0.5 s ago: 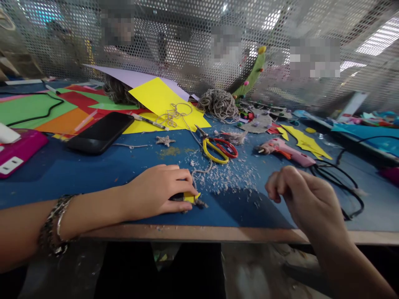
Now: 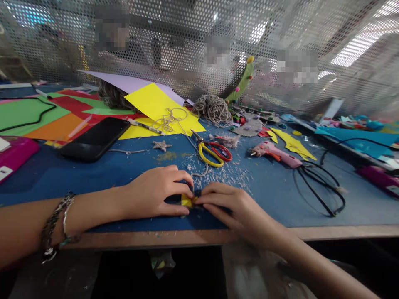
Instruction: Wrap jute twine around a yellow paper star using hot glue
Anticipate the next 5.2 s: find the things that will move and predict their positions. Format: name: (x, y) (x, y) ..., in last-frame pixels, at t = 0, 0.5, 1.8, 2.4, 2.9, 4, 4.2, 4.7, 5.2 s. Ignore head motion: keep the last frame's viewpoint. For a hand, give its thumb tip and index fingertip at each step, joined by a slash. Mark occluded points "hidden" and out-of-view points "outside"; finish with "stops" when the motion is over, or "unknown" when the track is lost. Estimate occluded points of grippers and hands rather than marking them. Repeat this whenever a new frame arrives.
pink hot glue gun: (274, 153) (274, 153) (275, 142) (232, 165) (227, 167) (224, 162) (224, 162) (224, 162) (269, 150)
right hand: (207, 208)/(192, 209) (245, 171)/(241, 172) (282, 153)/(281, 149) (235, 185)/(239, 161) (234, 186)/(237, 165) (235, 177)/(234, 161) (235, 177)/(234, 161) (235, 176)/(232, 159) (267, 167)/(280, 161)

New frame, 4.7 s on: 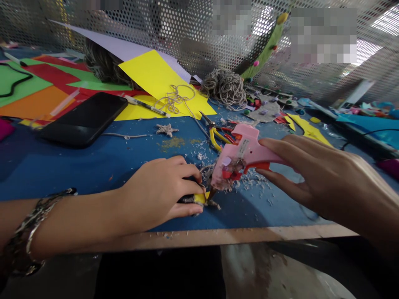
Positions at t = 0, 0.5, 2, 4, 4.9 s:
small yellow paper star: (201, 199) (202, 197) (202, 196) (203, 194) (209, 193)
pink hot glue gun: (246, 151) (299, 137) (303, 158) stops
short length of jute twine: (206, 167) (206, 167) (207, 172) (215, 165) (218, 162)
left hand: (201, 206)/(201, 197) (201, 204)/(203, 195) (200, 202)/(203, 196) (197, 212)/(212, 208) (197, 223)/(213, 204)
right hand: (263, 169)/(259, 149) (297, 158)/(312, 151) (214, 181)/(210, 187) (218, 194)/(226, 200) (223, 188)/(211, 197)

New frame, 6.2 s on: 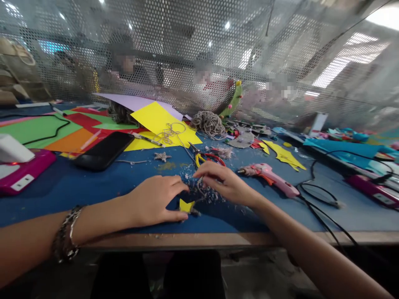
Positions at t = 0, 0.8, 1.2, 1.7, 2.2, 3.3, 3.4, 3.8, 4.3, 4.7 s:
small yellow paper star: (186, 206) (178, 161) (170, 160) (167, 151) (159, 145) (157, 143) (157, 143) (157, 143) (158, 145) (159, 146)
scissors with yellow and red handles: (204, 157) (204, 157) (204, 162) (206, 153) (195, 163) stops
short length of jute twine: (201, 187) (196, 179) (190, 178) (188, 164) hidden hidden hidden hidden (176, 161) (176, 163)
left hand: (189, 216)/(188, 193) (180, 168)/(176, 163) (174, 166)/(172, 163) (170, 156)/(167, 157) (163, 145)/(158, 150) (161, 145)/(160, 146) (162, 145)/(160, 147) (161, 144)/(158, 149) stops
right hand: (206, 179)/(197, 181) (204, 143)/(205, 147) (204, 155)/(205, 154) (208, 156)/(211, 157) (191, 166)/(200, 166) (192, 166)/(199, 162) (191, 165)/(199, 163) (192, 164)/(199, 160) stops

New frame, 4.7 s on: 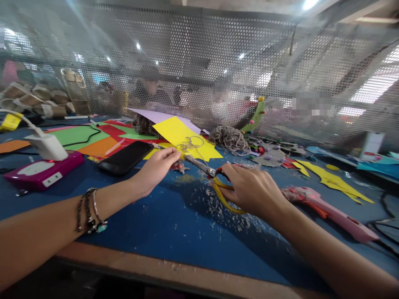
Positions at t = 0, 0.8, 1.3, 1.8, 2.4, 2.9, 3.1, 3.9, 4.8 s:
small yellow paper star: (180, 154) (180, 158) (182, 161) (184, 163) (184, 163) (191, 164) (190, 161) (194, 168) (190, 164)
scissors with yellow and red handles: (218, 179) (219, 180) (220, 181) (220, 185) (220, 184) (229, 174) (224, 183) (232, 174) (232, 174)
short length of jute twine: (198, 174) (200, 176) (200, 179) (202, 183) (202, 185) (206, 187) (206, 183) (212, 181) (210, 179)
left hand: (182, 152)/(181, 160) (182, 154)/(181, 162) (185, 155)/(184, 163) (187, 158)/(185, 167) (186, 160)/(184, 168) (190, 164)/(189, 169) (189, 162)/(189, 164) (194, 165)/(192, 171) (194, 164)/(187, 168)
right hand: (217, 182)/(224, 174) (219, 180)/(228, 180) (211, 183)/(222, 172) (210, 188)/(226, 178) (213, 183)/(229, 183) (225, 174)/(233, 177) (228, 175)/(227, 173) (236, 173)/(241, 178) (224, 166)/(226, 166)

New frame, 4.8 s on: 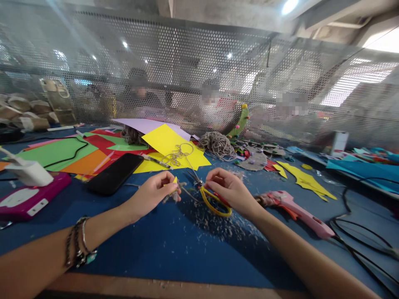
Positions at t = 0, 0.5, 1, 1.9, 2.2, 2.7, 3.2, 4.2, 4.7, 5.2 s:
small yellow paper star: (175, 183) (179, 185) (177, 184) (176, 182) (176, 184) (179, 186) (181, 187) (189, 199) (193, 191) (192, 190)
scissors with yellow and red handles: (209, 196) (209, 196) (209, 196) (209, 197) (209, 177) (205, 166) (203, 172) stops
short length of jute twine: (193, 198) (194, 198) (220, 176) (209, 225) stops
left hand: (179, 183)/(172, 187) (181, 187)/(177, 187) (180, 186)/(178, 187) (176, 183)/(177, 181) (178, 186)/(177, 183) (180, 188)/(174, 188) (182, 189)/(181, 192) (186, 203)/(195, 180) (186, 193)/(187, 182) (177, 178)/(165, 202)
right hand: (207, 182)/(209, 181) (193, 201)/(194, 207) (225, 164)/(218, 178) (215, 198)/(219, 198) (216, 180)/(214, 180) (206, 168)/(208, 165) (191, 180)/(189, 184) (194, 198)/(186, 194) (192, 190)/(195, 198) (191, 189)/(195, 194)

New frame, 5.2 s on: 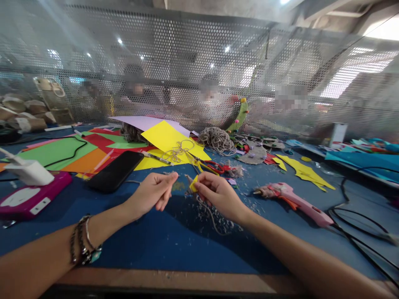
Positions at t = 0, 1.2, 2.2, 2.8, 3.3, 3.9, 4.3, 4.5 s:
small yellow paper star: (194, 184) (189, 192) (185, 188) (184, 187) (177, 182) (179, 184) (181, 186) (181, 187)
pink hot glue gun: (292, 198) (292, 198) (292, 198) (289, 200) (249, 152) (212, 160) stops
left hand: (178, 173)/(167, 197) (192, 198)/(189, 192) (186, 190)/(181, 192) (186, 189)/(182, 191) (180, 178)/(175, 185) (184, 189)/(187, 199) (186, 189)/(185, 204) (186, 190)/(186, 204)
right hand: (192, 183)/(197, 188) (186, 192)/(190, 198) (308, 182)/(314, 189) (290, 203)/(302, 205) (246, 165)/(262, 163) (218, 176)/(227, 162) (219, 178)/(225, 162) (220, 179)/(226, 163)

